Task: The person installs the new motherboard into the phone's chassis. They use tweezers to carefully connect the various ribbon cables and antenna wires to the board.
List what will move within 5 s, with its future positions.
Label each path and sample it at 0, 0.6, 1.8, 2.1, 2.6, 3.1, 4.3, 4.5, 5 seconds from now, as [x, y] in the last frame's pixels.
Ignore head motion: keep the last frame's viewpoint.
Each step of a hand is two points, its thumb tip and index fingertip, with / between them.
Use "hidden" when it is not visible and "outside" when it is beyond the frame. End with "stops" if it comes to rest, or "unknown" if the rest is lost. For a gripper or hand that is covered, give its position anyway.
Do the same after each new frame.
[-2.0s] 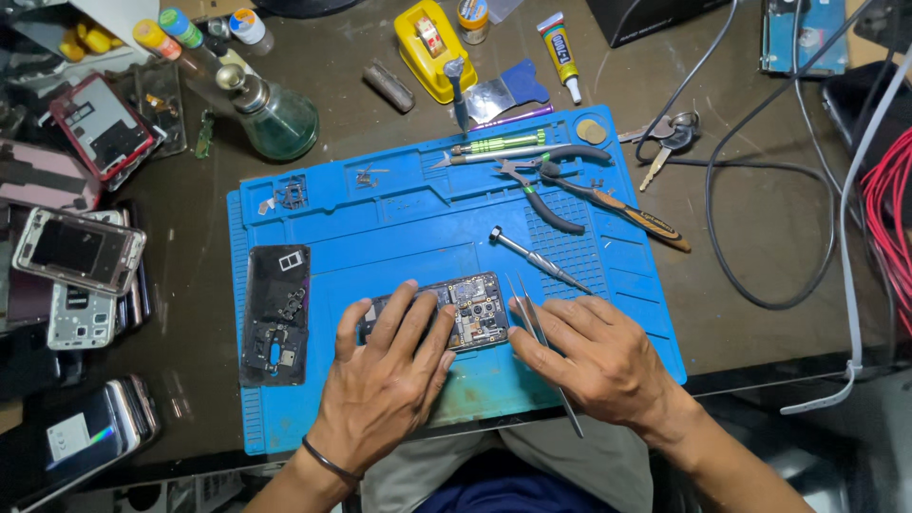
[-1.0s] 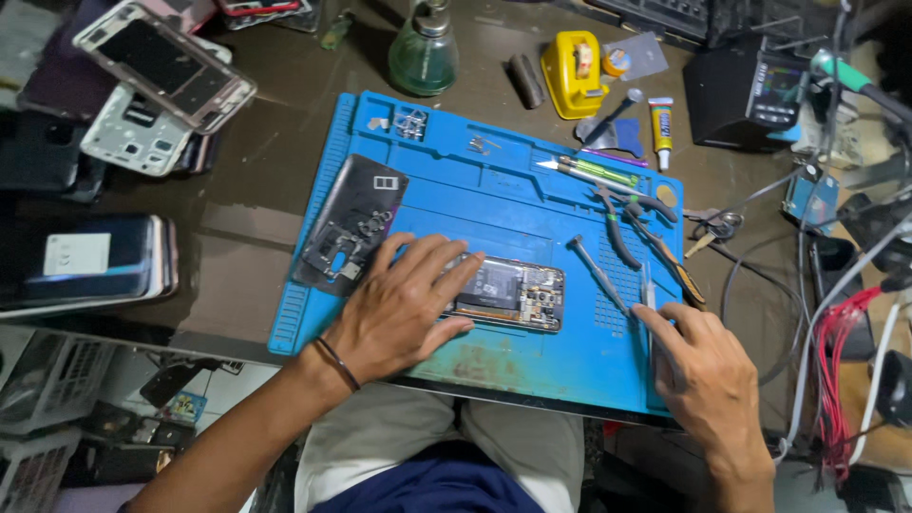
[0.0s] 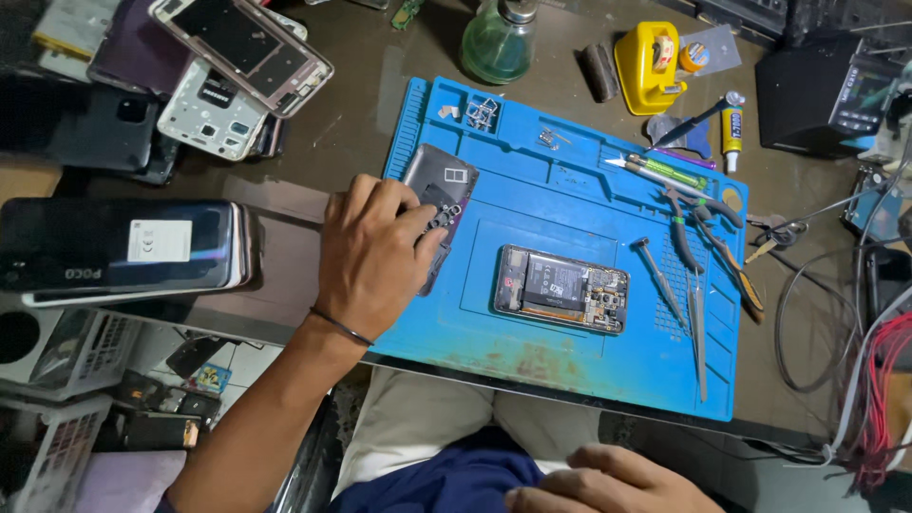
small black camera module: [443, 217] hidden [638, 404] [633, 377] [628, 358] [620, 353] [613, 347] [615, 350] [618, 372]
left hand: [441, 234]/[430, 216] [557, 323]/[546, 316] [636, 384]/[628, 384] [632, 370]/[626, 355] [650, 357]/[642, 327] [645, 354]/[643, 328] [622, 334]/[624, 306] [623, 336]/[620, 308] [634, 346]/[629, 305]
right hand: outside/[504, 484] [632, 444]/[620, 418] [642, 400]/[646, 378] [654, 385]/[641, 356] [642, 359]/[637, 349] [644, 361]/[636, 354] [641, 366]/[641, 351] [646, 362]/[649, 338] [627, 387]/[631, 334]

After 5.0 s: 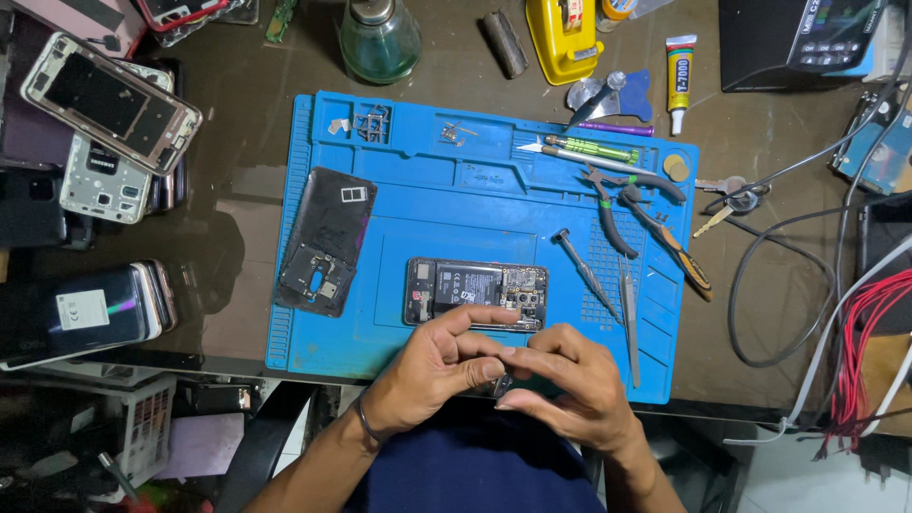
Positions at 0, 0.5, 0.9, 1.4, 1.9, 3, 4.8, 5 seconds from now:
small black camera module: [503, 383] [514, 381] [501, 388] [546, 336] [539, 310] [519, 297] stops
left hand: [500, 368]/[516, 316] [507, 372]/[521, 330] [496, 372]/[505, 316] [504, 320]/[537, 271] [493, 310]/[528, 261] [490, 303]/[528, 263] [494, 306]/[537, 262] [497, 321]/[540, 290]
right hand: [500, 403]/[506, 352] [496, 394]/[520, 367] [505, 393]/[516, 374] [552, 348]/[568, 332] [548, 321]/[557, 304] [531, 308]/[540, 291] unknown

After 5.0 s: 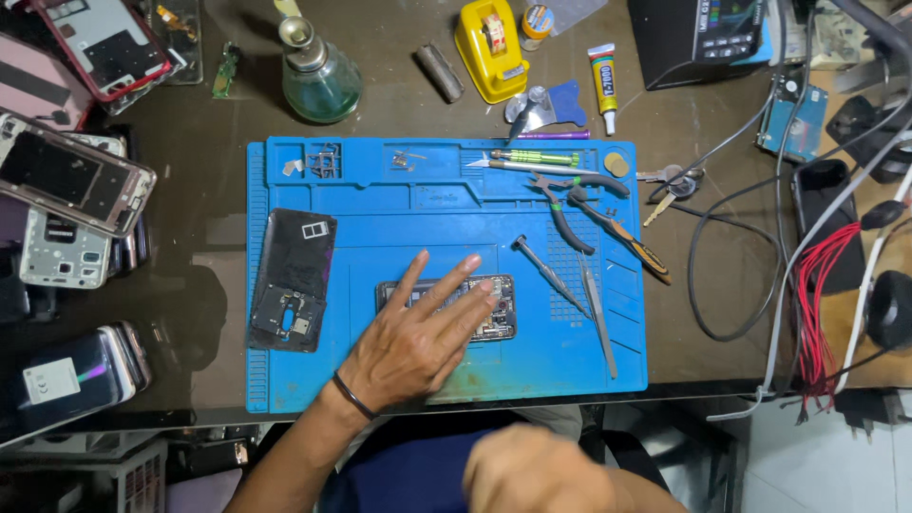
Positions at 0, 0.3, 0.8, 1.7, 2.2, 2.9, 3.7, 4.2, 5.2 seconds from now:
left hand: [462, 335]/[495, 299] [460, 337]/[474, 307] [465, 338]/[474, 305] [471, 334]/[472, 306] [472, 333]/[474, 304] [472, 332]/[477, 307] [435, 328]/[435, 299] [312, 335]/[253, 309] [280, 326]/[269, 315]
right hand: outside [545, 321]/[518, 302] [532, 320]/[508, 305] [536, 323]/[507, 305] [532, 323]/[505, 301] [528, 320]/[499, 305] [529, 328]/[497, 311] [533, 330]/[505, 309] [525, 331]/[504, 310]

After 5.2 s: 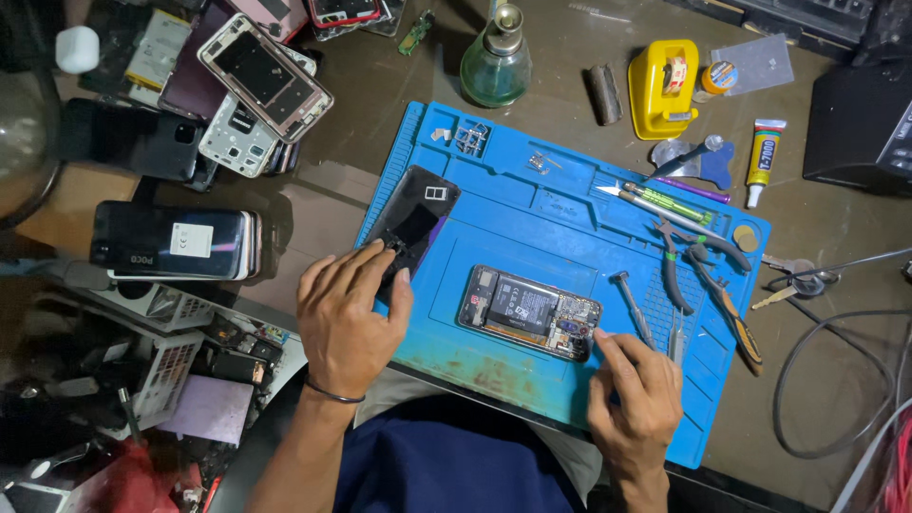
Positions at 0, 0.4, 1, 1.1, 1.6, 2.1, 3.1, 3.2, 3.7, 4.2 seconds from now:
opened phone chassis with battery: [529, 312] [529, 312] [524, 309] [526, 309] [524, 319] [525, 313] [545, 324] [548, 325] [553, 321] [553, 319]
black motherboard cover with graphite flap: [399, 249] [359, 229] [443, 350] [435, 341] stops
SIM card tray: [436, 192] [436, 192] [436, 192] [436, 192] hidden hidden [488, 279] [479, 282] [491, 282] [494, 274]
left hand: [400, 269]/[393, 255] [344, 249]/[348, 237] [418, 335]/[430, 323] [405, 323]/[417, 313] [427, 204]/[432, 216] [431, 192]/[448, 184] [497, 265]/[500, 264] [490, 270]/[486, 272] [499, 270]/[494, 271] [498, 263]/[487, 270]
right hand: [607, 363]/[597, 334] [616, 362]/[602, 338] [507, 358]/[502, 288] [506, 356]/[502, 289] [501, 351]/[507, 300] [499, 356]/[510, 280] [507, 356]/[529, 310] [509, 354]/[533, 311] [515, 339]/[541, 303] [518, 335]/[544, 298]

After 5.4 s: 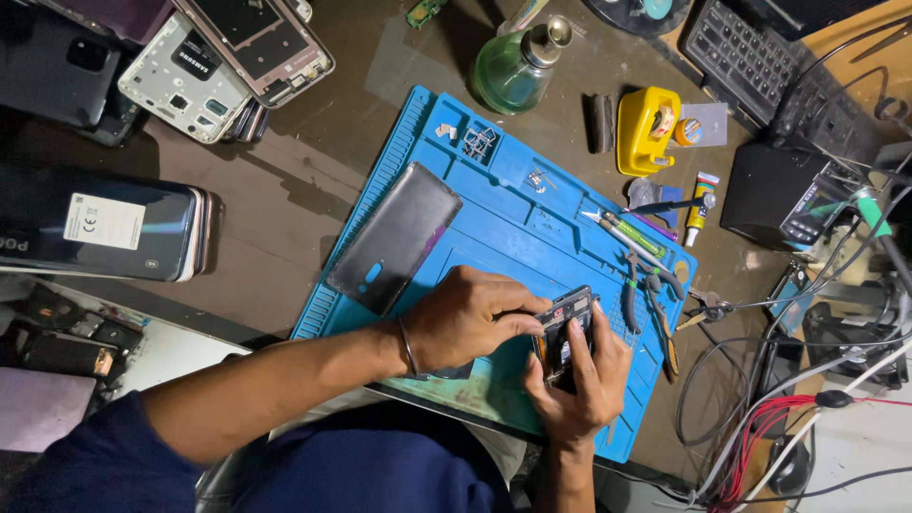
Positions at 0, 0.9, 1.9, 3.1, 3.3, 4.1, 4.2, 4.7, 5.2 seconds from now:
opened phone chassis with battery: [564, 339] [521, 326] [539, 333] [539, 333] [539, 333] [539, 333] [539, 333] [539, 335] [520, 342]
black motherboard cover with graphite flap: [447, 372] [448, 358] [591, 390] [571, 418] [568, 413] [622, 365] [618, 364] stops
left hand: [541, 328]/[547, 308] [437, 385]/[457, 341] [583, 386]/[590, 370] [564, 415]/[563, 408] [552, 408]/[544, 395] [564, 381]/[598, 336] [558, 378]/[596, 330] [527, 364]/[571, 317] [518, 381]/[554, 338]
right hand: [534, 350]/[573, 325] [511, 352]/[520, 317] [594, 411]/[601, 396] [552, 454]/[587, 411] [554, 437]/[589, 413] [588, 385]/[594, 357] [586, 385]/[592, 358] [601, 397]/[606, 381] [574, 394]/[588, 381]

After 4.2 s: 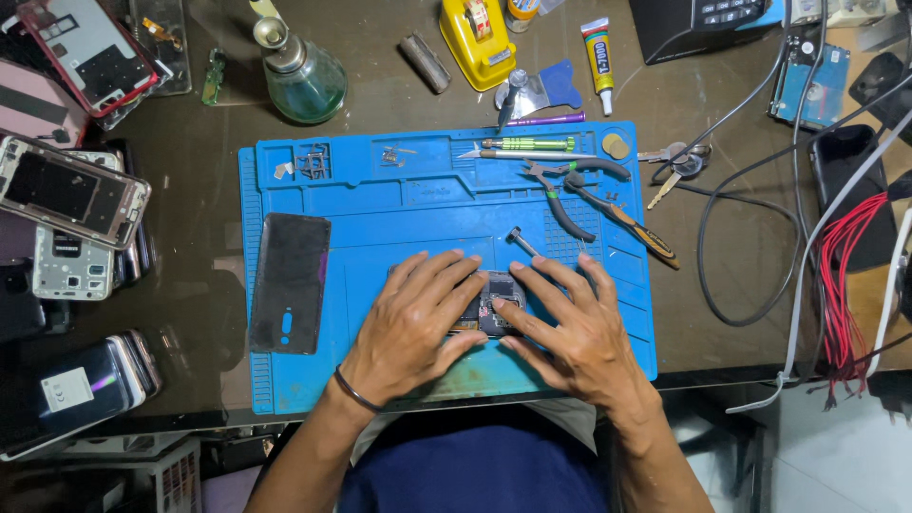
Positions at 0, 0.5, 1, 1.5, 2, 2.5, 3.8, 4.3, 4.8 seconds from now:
metal tweezers: [588, 285] [588, 285] [588, 285] [588, 285] [588, 285] hidden [584, 316] [524, 285] [544, 306]
opened phone chassis with battery: [457, 304] [456, 302] [431, 321] [430, 319] [432, 322] [426, 312] stops
black motherboard cover with graphite flap: [493, 305] [475, 309] [475, 309] [463, 311] [467, 303] stops
left hand: [484, 337]/[486, 274] [453, 337]/[459, 274] [441, 359]/[437, 307] [463, 351]/[466, 324] [462, 352]/[458, 301] [473, 358]/[479, 325] [440, 325]/[476, 312] [439, 329]/[457, 311] [426, 333]/[473, 315]
right hand: [504, 333]/[491, 306] [528, 337]/[518, 320] [498, 347]/[495, 330] [495, 335]/[479, 324] [509, 330]/[502, 312] [564, 298]/[558, 284] [574, 314]/[567, 287] [517, 289]/[511, 273] [535, 303]/[529, 289]

